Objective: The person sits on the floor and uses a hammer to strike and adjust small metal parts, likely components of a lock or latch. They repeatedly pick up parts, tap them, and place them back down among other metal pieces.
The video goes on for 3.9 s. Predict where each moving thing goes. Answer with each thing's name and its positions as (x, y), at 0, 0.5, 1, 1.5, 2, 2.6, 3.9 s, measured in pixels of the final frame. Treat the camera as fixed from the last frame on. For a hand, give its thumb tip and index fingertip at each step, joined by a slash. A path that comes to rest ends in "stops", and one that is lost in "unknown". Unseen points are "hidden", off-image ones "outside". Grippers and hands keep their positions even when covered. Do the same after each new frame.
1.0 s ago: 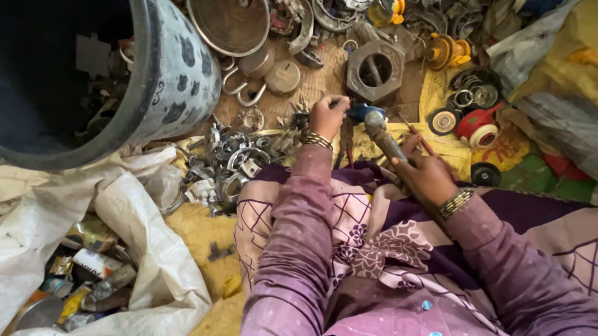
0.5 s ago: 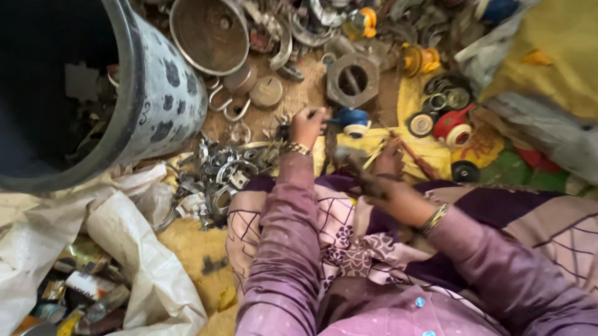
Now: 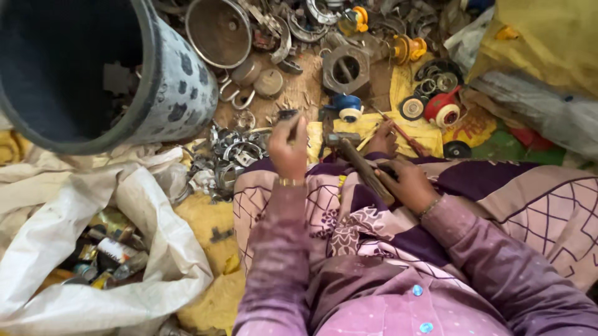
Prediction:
left hand: (304, 119)/(299, 114) outside (410, 250)/(403, 249) (407, 185)/(388, 139) (358, 136)/(356, 104) (323, 146)/(325, 148) (348, 197)/(351, 187)
right hand: (378, 173)/(380, 164) (371, 165)/(372, 160) (368, 163)/(371, 145) (402, 211)/(382, 168) (429, 192)/(405, 140) (444, 141)/(462, 129) (444, 202)/(461, 185)

